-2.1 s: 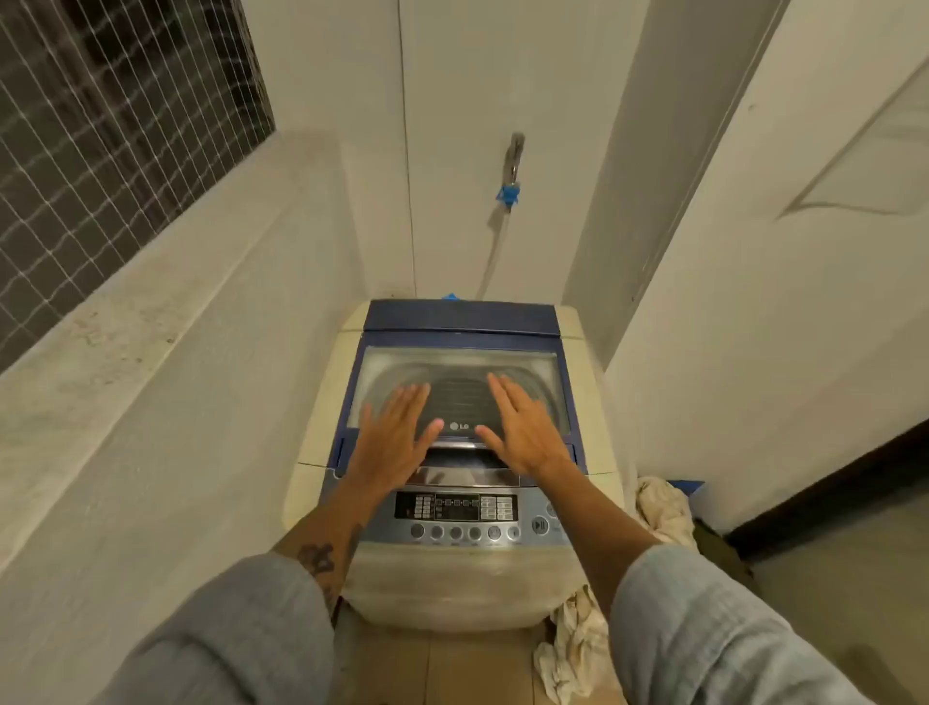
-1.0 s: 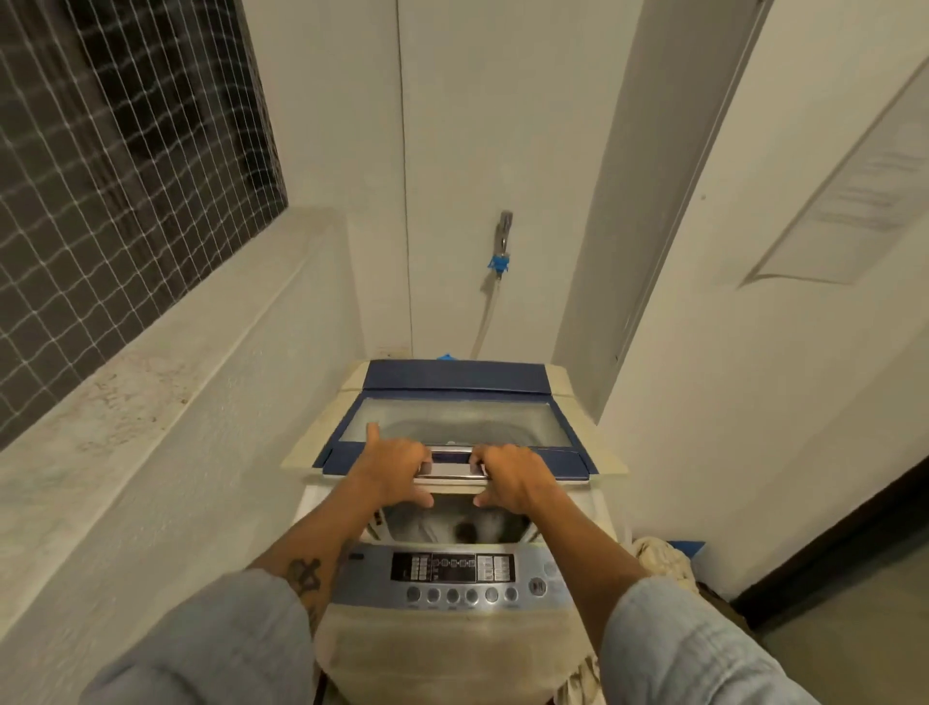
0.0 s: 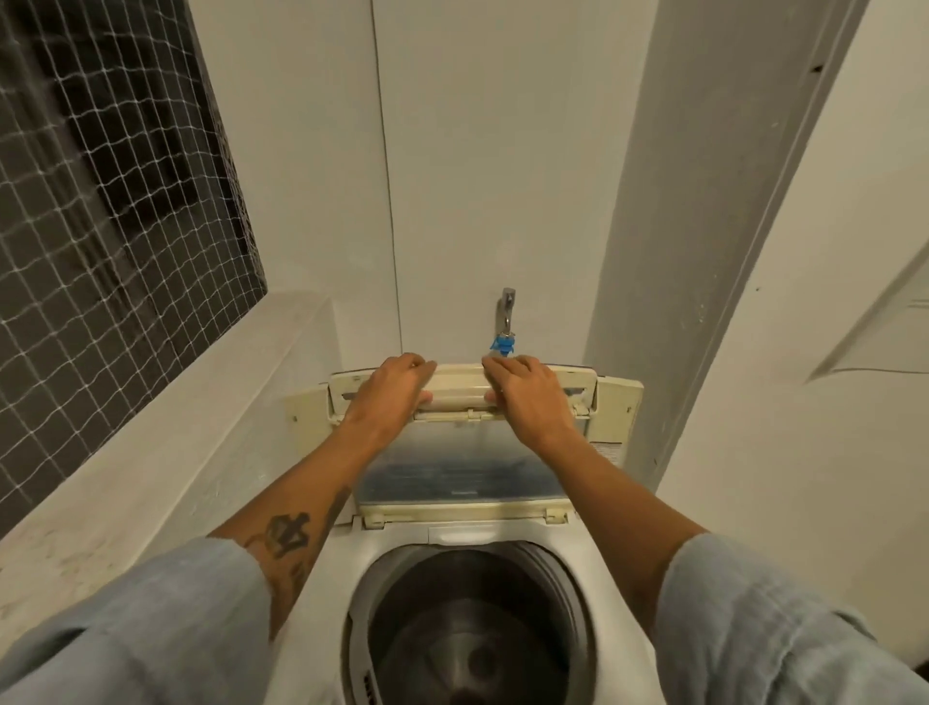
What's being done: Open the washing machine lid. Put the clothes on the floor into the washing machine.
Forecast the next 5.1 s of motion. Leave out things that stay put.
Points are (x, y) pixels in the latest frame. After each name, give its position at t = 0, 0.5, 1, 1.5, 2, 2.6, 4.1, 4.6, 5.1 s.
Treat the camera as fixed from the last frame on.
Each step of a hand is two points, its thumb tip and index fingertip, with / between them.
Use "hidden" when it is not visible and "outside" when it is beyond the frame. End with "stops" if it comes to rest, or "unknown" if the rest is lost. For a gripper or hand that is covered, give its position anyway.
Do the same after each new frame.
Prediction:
cream striped sheet: outside outside outside outside outside outside outside (697, 596) (479, 626)
left hand: (425, 392)/(432, 360) (419, 400)/(428, 355) (530, 437)/(533, 388) (810, 635)/(802, 577) outside outside (812, 582)/(712, 457) unknown
right hand: (491, 395)/(487, 356) (488, 375)/(489, 349) (600, 411)/(614, 374) (845, 636)/(873, 594) outside outside unknown

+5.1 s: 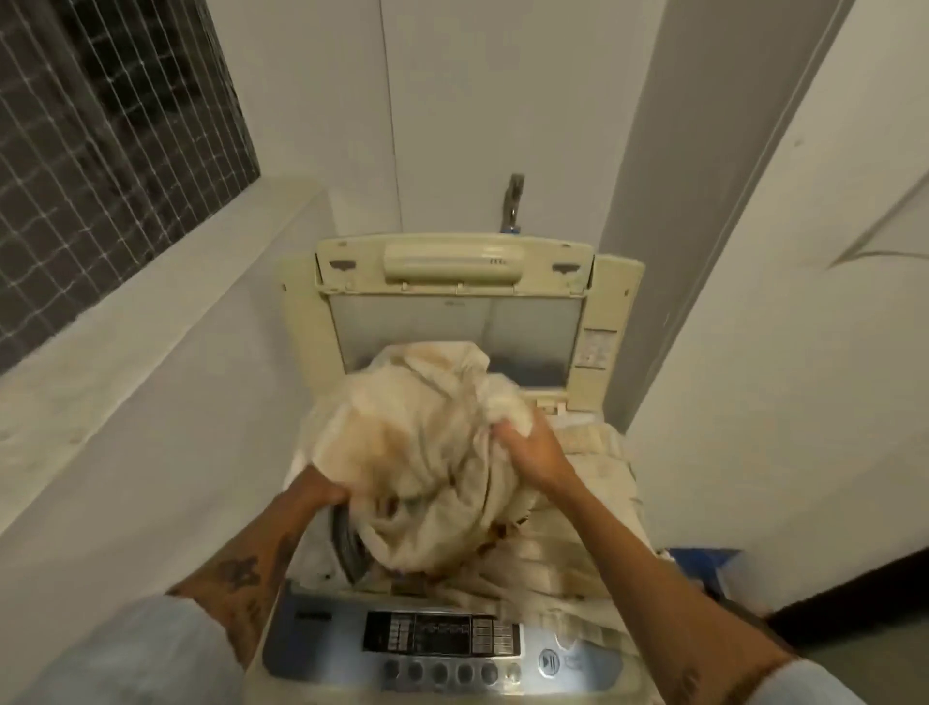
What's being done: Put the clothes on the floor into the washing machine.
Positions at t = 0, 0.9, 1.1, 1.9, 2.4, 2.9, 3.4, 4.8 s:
cream striped sheet: (433, 458) (584, 536) (588, 533) (434, 454) (446, 439) (461, 525) (463, 547) (463, 547)
taupe brown sheet: (697, 608) (697, 608) (697, 608) (697, 608) (697, 608) (697, 608) (697, 608) (678, 659)
right hand: (490, 411)/(490, 401) (704, 542)/(695, 530) (704, 561)/(698, 543) (601, 513)/(609, 485) (475, 360)/(456, 346) (474, 579)/(478, 561) (591, 465)/(595, 459) outside/(726, 700)

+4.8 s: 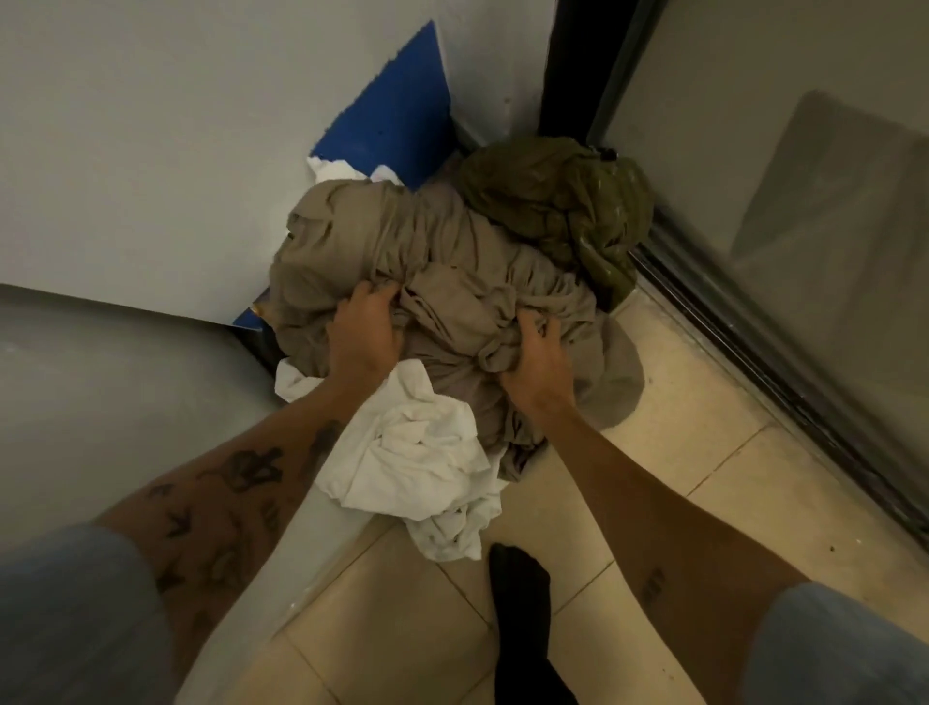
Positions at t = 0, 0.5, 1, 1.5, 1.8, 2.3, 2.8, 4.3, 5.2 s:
taupe brown sheet: (447, 305) (399, 201) hidden hidden hidden hidden hidden hidden outside
left hand: (401, 319)/(393, 289) outside unknown
right hand: (489, 360)/(521, 305) (439, 113)/(483, 5) unknown

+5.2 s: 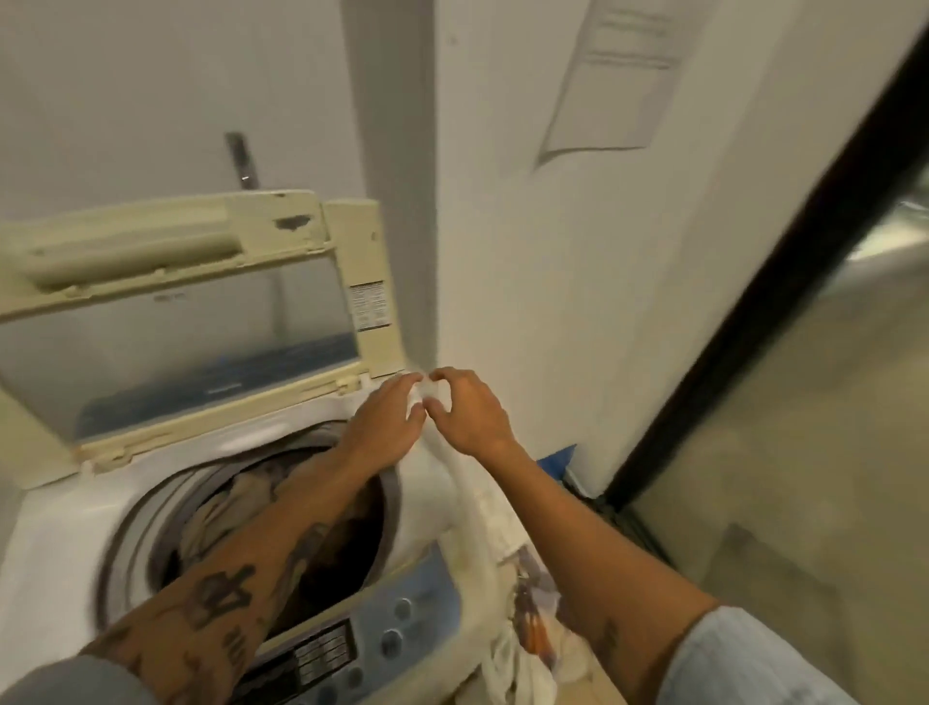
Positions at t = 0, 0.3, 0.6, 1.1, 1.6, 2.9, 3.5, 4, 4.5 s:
orange, purple and cream patchwork cloth bundle: (525, 596) (525, 596) (525, 596) (525, 596) (529, 576) (384, 237) outside (272, 494) (338, 502)
left hand: (423, 399)/(420, 371) (596, 415)/(587, 387) (603, 498)/(585, 472) (544, 565)/(528, 533) (514, 562)/(516, 546) outside outside (201, 507)/(196, 484) (253, 590)/(251, 593)
right hand: (424, 397)/(431, 374) (601, 420)/(614, 398) (612, 504)/(627, 488) (555, 573)/(574, 563) (538, 595)/(551, 576) outside outside (224, 489)/(232, 466) (256, 577)/(269, 541)

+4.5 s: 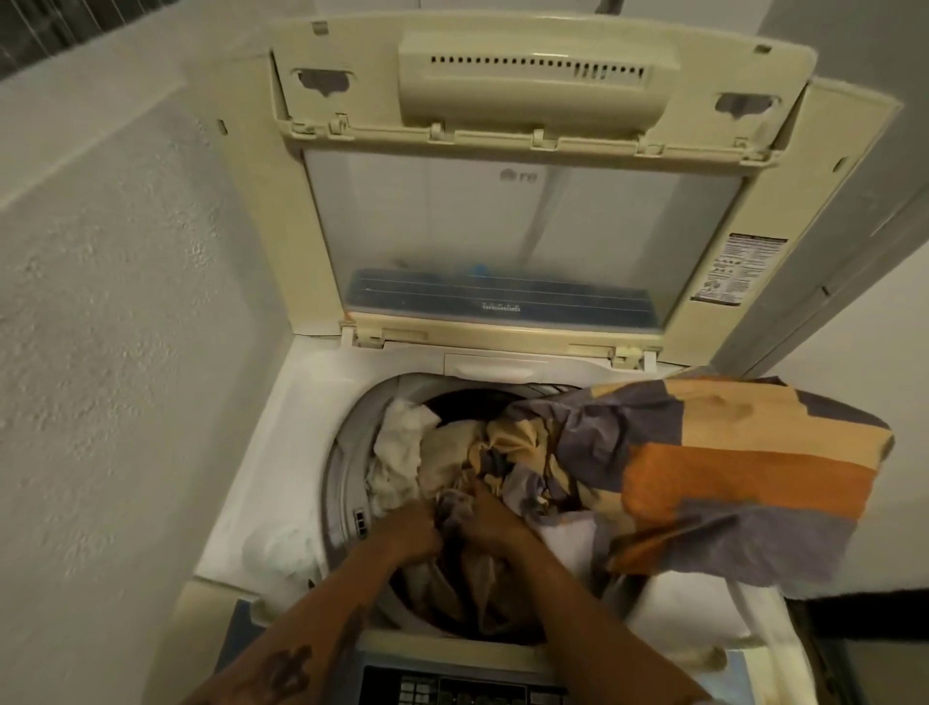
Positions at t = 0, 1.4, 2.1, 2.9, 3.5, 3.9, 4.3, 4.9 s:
orange, purple and cream patchwork cloth bundle: (552, 480) (612, 477) (478, 473) (491, 502) (506, 473) stops
left hand: (446, 529)/(438, 525) (697, 461)/(690, 438) (411, 540)/(421, 435) (471, 581)/(479, 481) (850, 491)/(821, 363) outside (856, 687)/(836, 610) outside
right hand: (454, 519)/(469, 482) (754, 448)/(821, 438) (415, 487)/(458, 417) (464, 521)/(504, 465) (877, 449)/(898, 382) outside (868, 672)/(880, 646) outside

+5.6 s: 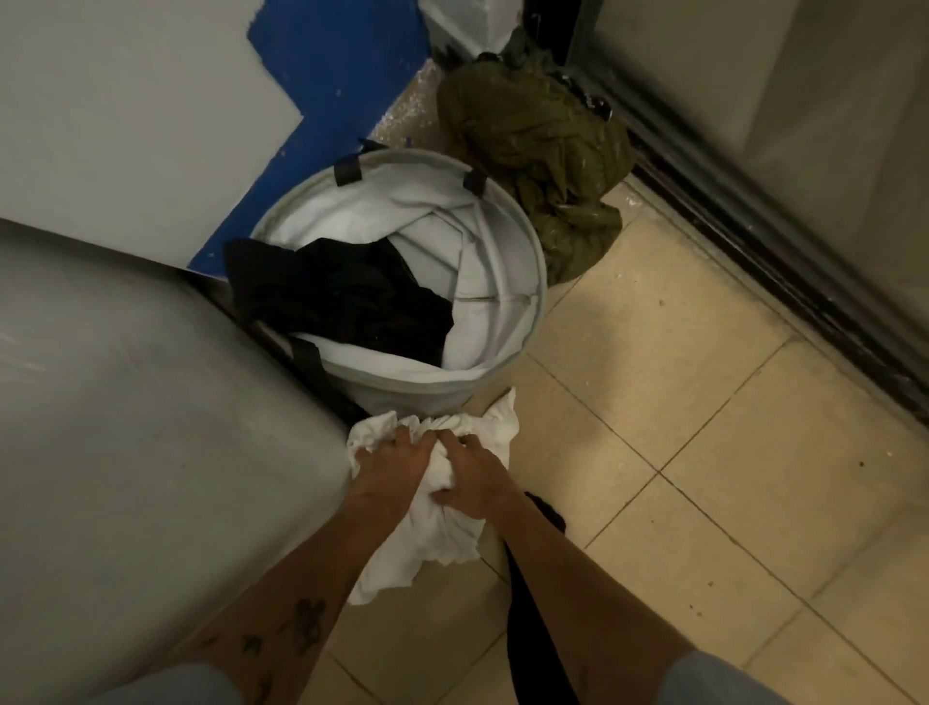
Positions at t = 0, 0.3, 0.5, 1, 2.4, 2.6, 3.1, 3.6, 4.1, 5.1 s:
white cloth: (428, 497) (417, 474) (344, 434) hidden hidden hidden hidden hidden hidden hidden
olive green garment: (540, 160) (540, 160) (540, 160) (540, 160) (540, 160) (540, 160) (540, 160) (540, 160) (529, 136) outside
left hand: (423, 477)/(426, 424) (413, 439)/(410, 363) (308, 369)/(285, 145) unknown
right hand: (430, 502)/(445, 433) (433, 481)/(458, 376) (348, 467)/(385, 190) unknown

